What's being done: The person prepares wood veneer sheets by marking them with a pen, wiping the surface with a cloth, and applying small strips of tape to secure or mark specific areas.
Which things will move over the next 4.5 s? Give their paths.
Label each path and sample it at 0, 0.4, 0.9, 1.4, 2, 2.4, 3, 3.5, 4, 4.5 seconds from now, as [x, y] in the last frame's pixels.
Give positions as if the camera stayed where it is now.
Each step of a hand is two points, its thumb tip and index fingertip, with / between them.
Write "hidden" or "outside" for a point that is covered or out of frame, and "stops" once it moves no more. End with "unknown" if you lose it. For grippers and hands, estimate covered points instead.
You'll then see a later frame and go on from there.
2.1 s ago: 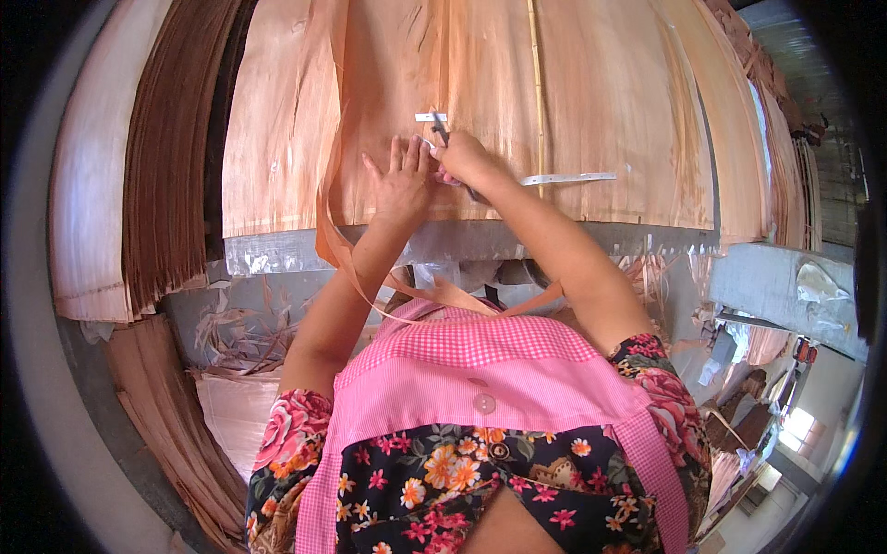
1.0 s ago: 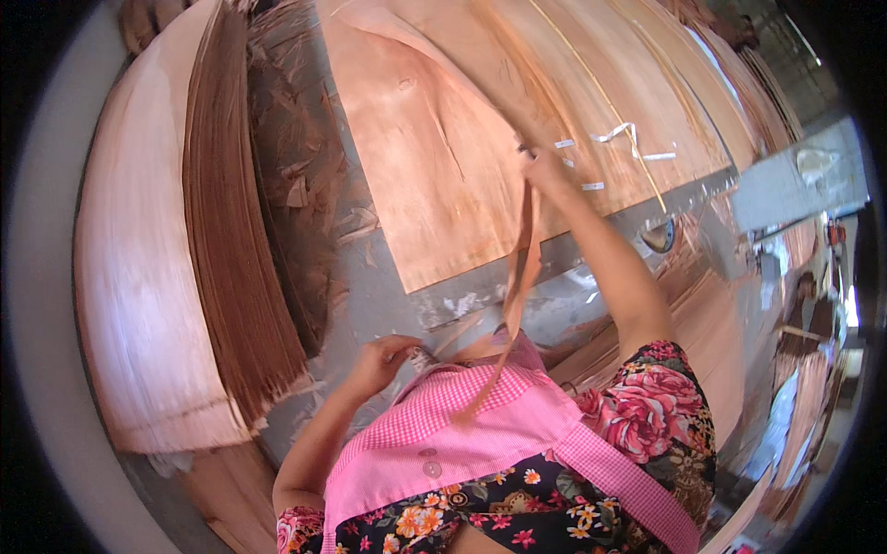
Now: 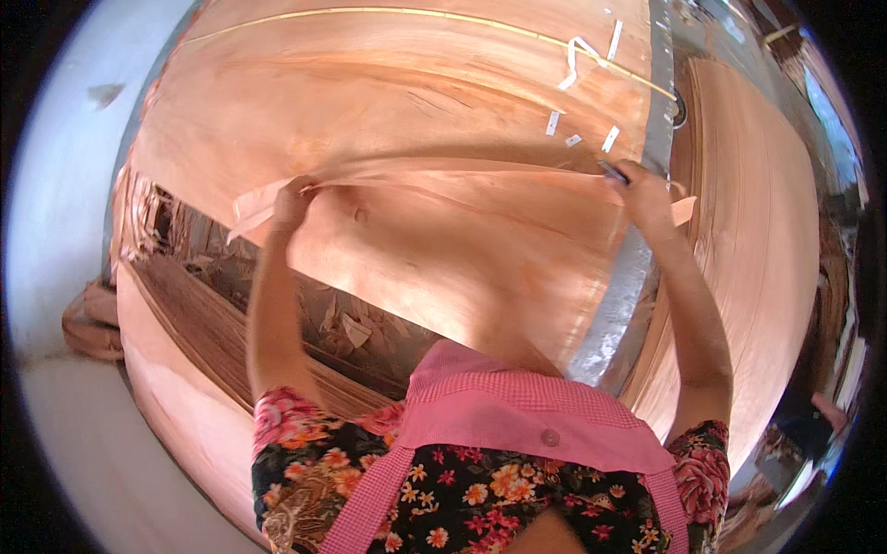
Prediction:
black utility knife: [614, 172] [537, 118] [553, 115] [450, 100] [428, 122] [480, 134] [406, 101] [473, 101] [543, 125] [498, 168]
long narrow veneer strip: [457, 170] [409, 96] [436, 92] [424, 93] [418, 94] [432, 94] [432, 94] [432, 94] [432, 94] [330, 129]
left hand: [309, 192]/[308, 183] [298, 70]/[296, 62] [398, 109]/[396, 78] [398, 111]/[402, 89] [415, 103]/[405, 82] [422, 111]/[403, 80] [425, 109]/[382, 72] [425, 112]/[424, 92] [426, 116]/[432, 110] [438, 121]/[432, 115]
right hand: [605, 179]/[611, 168] [535, 128]/[549, 132] [551, 126]/[562, 127] [451, 115]/[450, 106] [435, 135]/[439, 123] [515, 139]/[492, 128] [427, 89]/[411, 92] [492, 111]/[485, 98] [546, 137]/[558, 126] [486, 175]/[483, 169]

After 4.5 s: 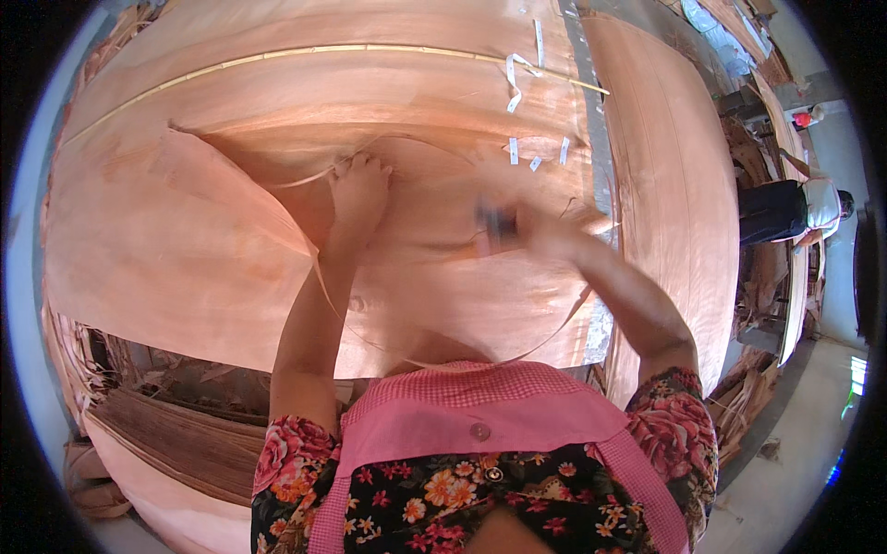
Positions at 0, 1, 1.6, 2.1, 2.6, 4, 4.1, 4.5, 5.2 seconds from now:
black utility knife: [496, 224] [340, 149] [354, 124] [380, 134] [685, 262] [478, 184] [452, 184] [470, 167] [444, 117]
long narrow veneer strip: [298, 229] [281, 219] [281, 219] [281, 219] [340, 290] [343, 272] stops
long white tape strip: [513, 73] [458, 102] [473, 99] [480, 121] [667, 247] [476, 228] [459, 229] [471, 232] [475, 191]
left hand: [388, 173]/[377, 167] [388, 176]/[378, 163] [385, 174]/[366, 155] [375, 168]/[352, 138] [364, 343]/[381, 319] [415, 184]/[418, 156] [401, 190]/[403, 160] [398, 189]/[406, 170] [398, 156]/[412, 138]
right hand: [489, 235]/[479, 228] [357, 145]/[354, 139] [369, 130]/[371, 119] [396, 133]/[397, 118] [711, 221]/[700, 218] [455, 192]/[456, 197] [427, 193]/[429, 199] [448, 180]/[453, 185] [446, 137]/[456, 138]

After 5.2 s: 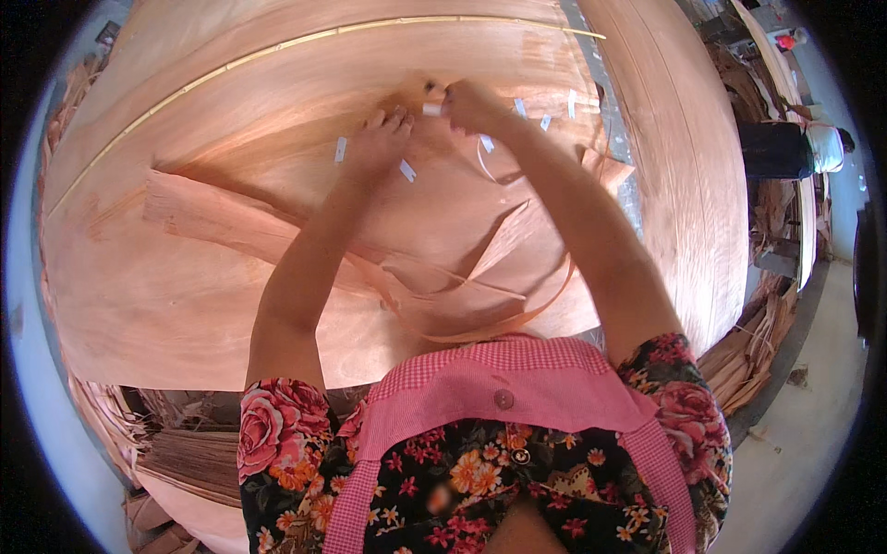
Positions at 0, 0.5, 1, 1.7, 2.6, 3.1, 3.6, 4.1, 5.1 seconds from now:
black utility knife: [434, 89] [695, 242] [617, 280] hidden [740, 207] [706, 121] [699, 71] outside outside
long narrow veneer strip: [367, 274] [377, 260] [435, 100] [435, 100] [435, 100] [443, 98] [429, 34] outside outside
large wood veneer sheet: [340, 132] [340, 132] [329, 145] [326, 32] [283, 123] stops
long white tape strip: [484, 159] hidden hidden [783, 235] [726, 248] [696, 154] [637, 13] outside outside
small leaf-shaped veneer offcut: hidden hidden hidden [419, 121] [510, 393] hidden hidden hidden hidden
left hand: [394, 139]/[405, 117] [376, 263]/[369, 241] [508, 344]/[518, 322] [434, 147]/[398, 125] [488, 411]/[469, 412] [451, 98]/[396, 121] [369, 8]/outside outside outside
right hand: [441, 110]/[451, 109] [680, 233]/[683, 222] [614, 285]/[609, 270] [818, 184]/[804, 154] [733, 200]/[726, 204] [696, 114]/[695, 118] [689, 70]/[690, 74] outside outside

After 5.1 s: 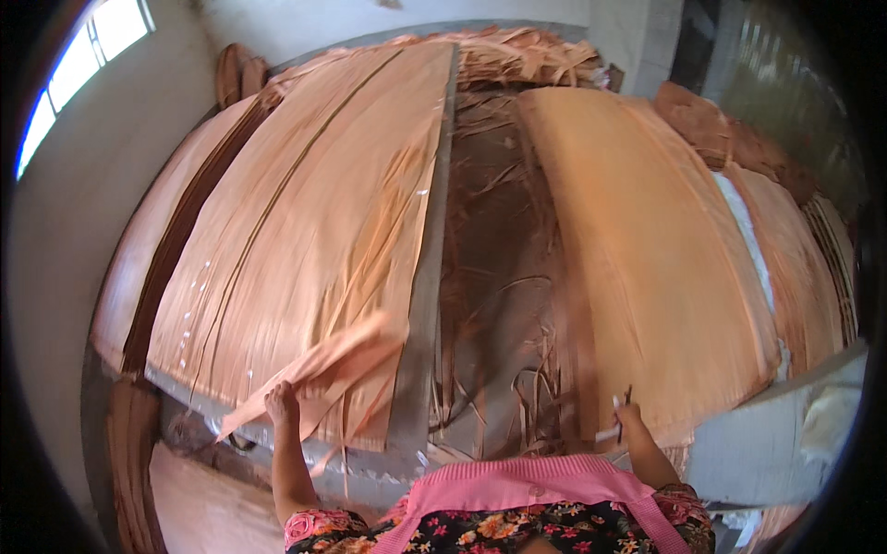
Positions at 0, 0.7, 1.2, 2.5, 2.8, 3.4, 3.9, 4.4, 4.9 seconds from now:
black utility knife: [624, 411] [609, 268] [559, 181] [522, 57] [474, 46] [457, 27] [423, 43] [393, 60] [322, 75]
long narrow veneer strip: [316, 367] [329, 294] [296, 386] [443, 39] [433, 43] [435, 12] [454, 13] hidden hidden
long white tape strip: [610, 429] hidden hidden [531, 66] [471, 49] hidden hidden hidden hidden
left hand: [286, 385]/[287, 388] [344, 350]/[317, 342] [342, 406]/[348, 431] [421, 30]/[415, 32] [420, 29]/[416, 33] [433, 17]/[430, 19] [435, 37]/[432, 39] [417, 55]/[413, 54] [421, 58]/[421, 60]
right hand: [615, 406]/[614, 413] [600, 278]/[601, 280] [561, 188]/[563, 188] [519, 59]/[520, 60] [473, 48]/[475, 50] [456, 27]/[452, 30] [459, 24]/[460, 24] [395, 59]/[391, 62] [325, 74]/[323, 75]

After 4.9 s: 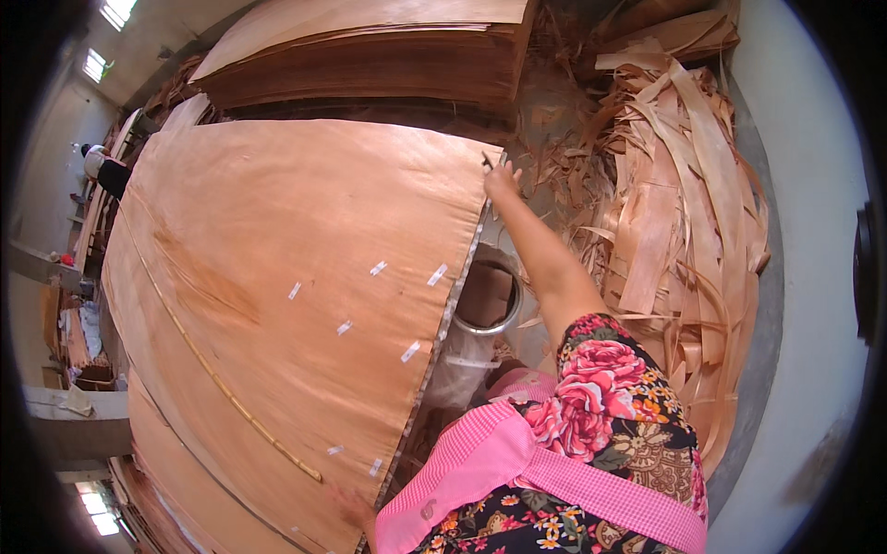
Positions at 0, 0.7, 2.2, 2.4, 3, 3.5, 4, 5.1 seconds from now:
black utility knife: [489, 165] [465, 171] [505, 174] [514, 167] [518, 162] [509, 149] [325, 61] [496, 171]
large wood veneer sheet: [284, 277] [276, 295] [231, 320] [239, 317] [258, 338] [260, 344] [241, 341] [270, 310]
thin bamboo stick: [194, 349] [224, 397] [188, 363] [195, 365] [207, 385] [215, 403] [183, 399] [191, 364]
left hand: [354, 483]/[335, 477] [331, 518]/[325, 508] [332, 546]/[332, 545] [350, 535]/[354, 530] [352, 527]/[351, 528] [362, 531]/[366, 528] [360, 521]/[359, 510] [358, 519]/[356, 508]
right hand: [489, 171]/[500, 165] [456, 164]/[455, 149] [490, 179]/[478, 166] [501, 173]/[491, 159] [501, 165]/[490, 152] [491, 148]/[480, 132] [289, 60]/[290, 51] [476, 174]/[479, 166]

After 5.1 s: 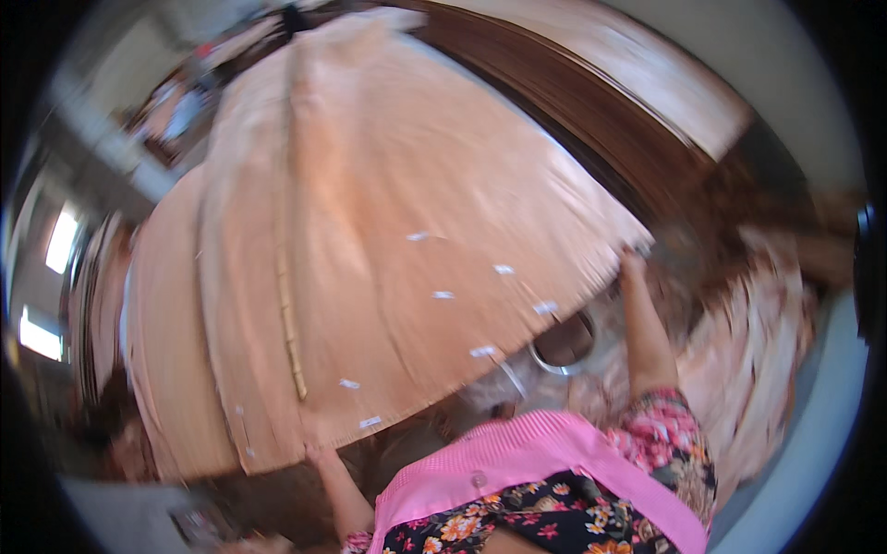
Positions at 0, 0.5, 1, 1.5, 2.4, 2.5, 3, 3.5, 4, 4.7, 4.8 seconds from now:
black utility knife: [626, 253] [606, 268] [619, 272] [632, 261] [375, 416] [370, 426] [332, 437] [309, 432] [314, 418] [304, 390] [307, 389]
large wood veneer sheet: [374, 222] [398, 221] [415, 208] [347, 250] [291, 329] stops
long white tape strip: hidden hidden hidden hidden hidden hidden [256, 488] [269, 426] [301, 426] [287, 389] [290, 386]
thin bamboo stick: [284, 208] [294, 218] [322, 204] [275, 222] [226, 355] stops
right hand: [612, 245]/[616, 241] [599, 259]/[597, 252] [607, 258]/[607, 252] [623, 247]/[619, 240] [368, 426]/[361, 406] [363, 437]/[356, 421] [325, 449]/[321, 440] [293, 436]/[297, 436] [315, 423]/[320, 424] [288, 386]/[291, 390] [291, 387]/[296, 393]

